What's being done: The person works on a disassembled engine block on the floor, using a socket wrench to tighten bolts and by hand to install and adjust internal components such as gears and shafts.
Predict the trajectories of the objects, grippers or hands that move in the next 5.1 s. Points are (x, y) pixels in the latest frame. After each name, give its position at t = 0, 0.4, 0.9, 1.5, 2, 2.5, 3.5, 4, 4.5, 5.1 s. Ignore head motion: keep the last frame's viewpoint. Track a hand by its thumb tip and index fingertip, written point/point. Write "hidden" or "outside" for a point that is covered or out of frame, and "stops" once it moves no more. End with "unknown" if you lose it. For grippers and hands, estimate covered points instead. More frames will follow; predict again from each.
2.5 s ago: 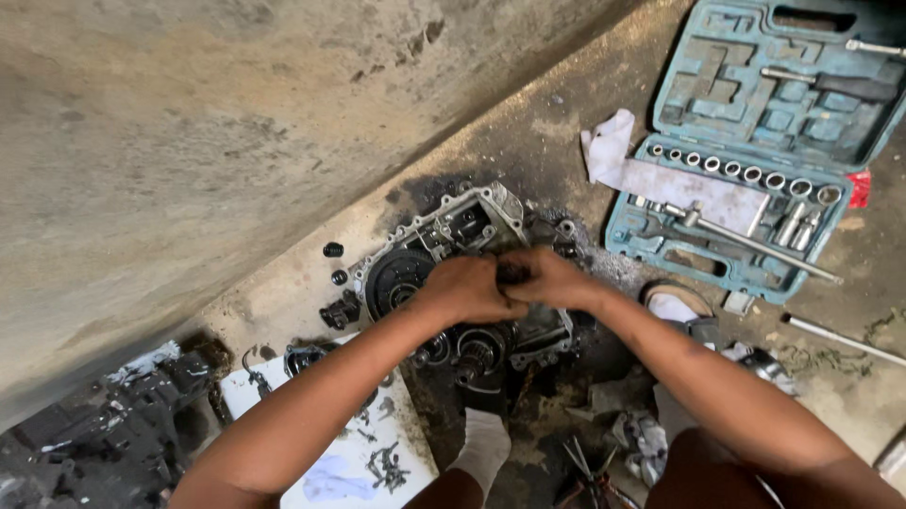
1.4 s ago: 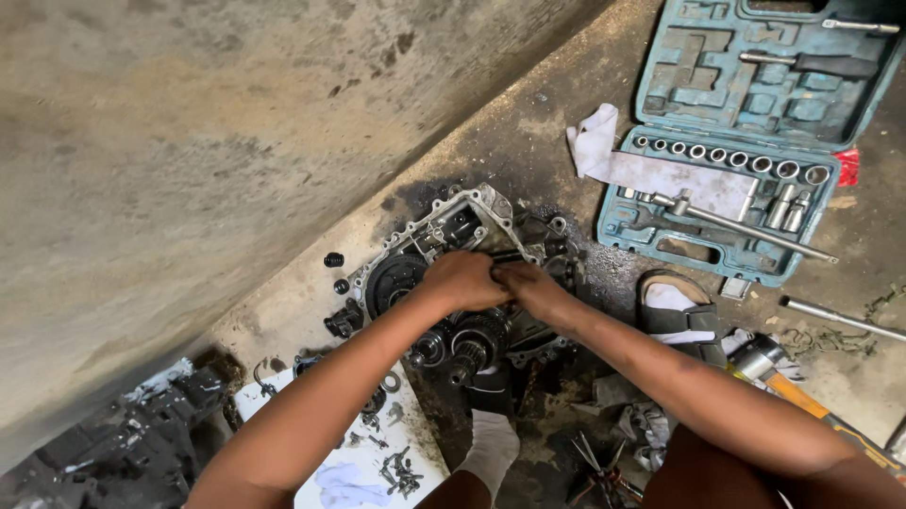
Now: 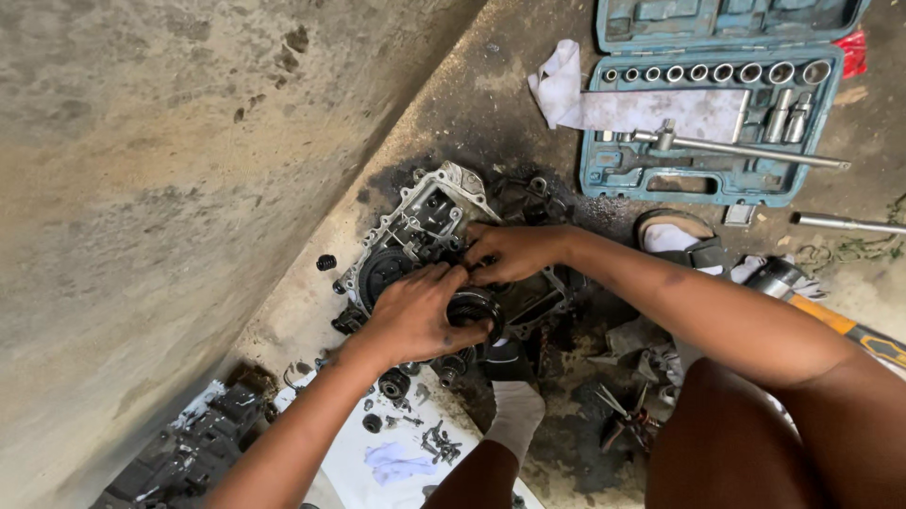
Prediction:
small dark toothed gear: hidden hidden hidden (529, 340) outside outside outside outside outside outside
short steel shaft with yellow washer and block end: hidden hidden hidden (537, 327) outside outside outside outside outside outside
left hand: (489, 334)/(461, 275) (481, 316)/(446, 273) (474, 297)/(455, 273) (508, 423)/(476, 355) outside outside outside outside outside outside
right hand: (467, 288)/(458, 284) (457, 282)/(454, 275) (475, 222)/(464, 222) (593, 295)/(506, 275) outside outside outside outside outside outside

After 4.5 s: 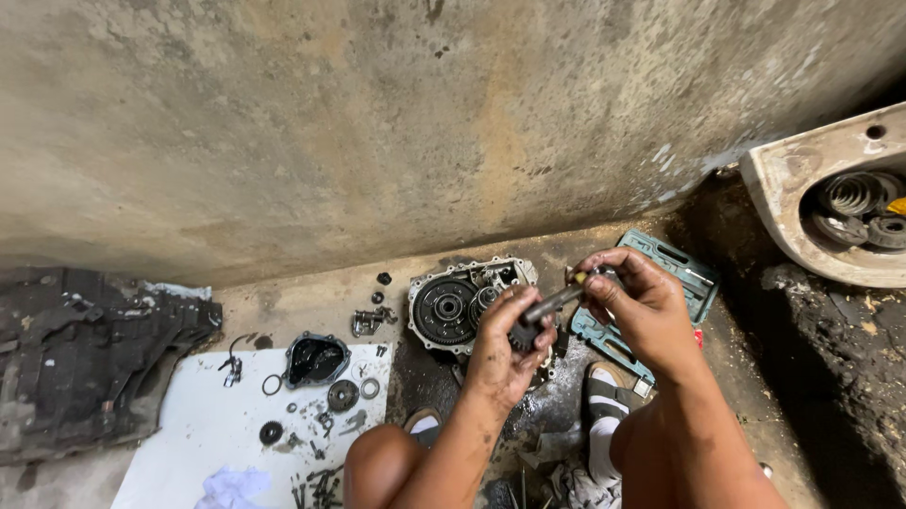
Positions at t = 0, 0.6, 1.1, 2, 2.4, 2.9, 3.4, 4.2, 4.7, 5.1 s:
small dark toothed gear: (527, 331) (495, 307) (495, 306) (493, 309) (506, 314) (501, 316) (534, 300) (559, 310) (579, 295) (559, 289)
short steel shaft with yellow washer and block end: (563, 296) (533, 331) (535, 335) (560, 330) (555, 313) (535, 319) (559, 293) (535, 316) (549, 290) (568, 290)
left hand: (530, 295)/(534, 301) (481, 282)/(486, 280) (484, 275)/(488, 276) (483, 279)/(495, 283) (487, 281)/(517, 289) (481, 291)/(505, 285) (523, 290)/(531, 257) (546, 330)/(549, 250) (566, 311)/(566, 282) (532, 295)/(543, 291)
right hand: (588, 283)/(582, 268) (556, 332)/(551, 308) (542, 348)/(545, 319) (566, 338)/(572, 310) (558, 326)/(574, 295) (530, 336)/(541, 302) (561, 297)/(563, 281) (591, 305)/(559, 277) (600, 296)/(591, 261) (552, 315)/(571, 260)

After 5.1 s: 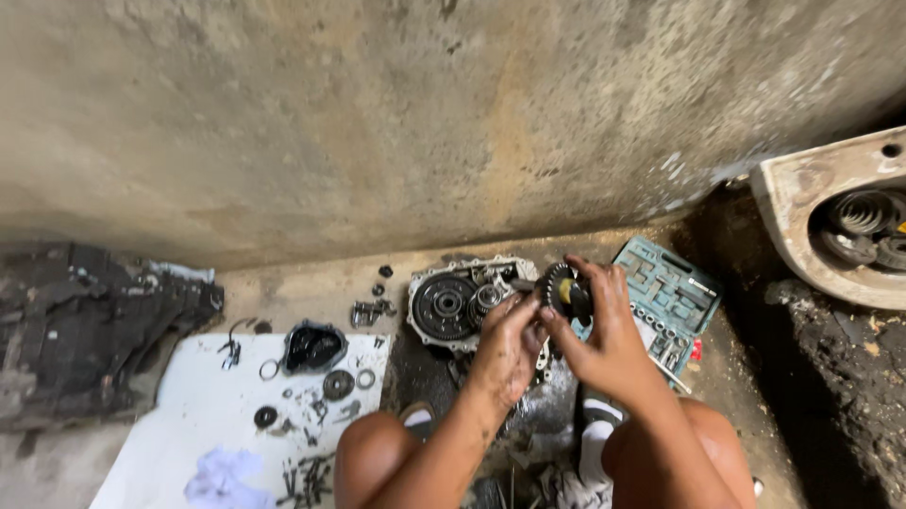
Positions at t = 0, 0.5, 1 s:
small dark toothed gear: (559, 291) (547, 310) (528, 324)
short steel shaft with yellow washer and block end: (568, 293) (556, 313) hidden
left hand: (531, 296)/(543, 292) (517, 301)/(541, 302) (529, 332)/(530, 313)
right hand: (551, 317)/(573, 263) (534, 332)/(555, 277) (524, 349)/(541, 302)

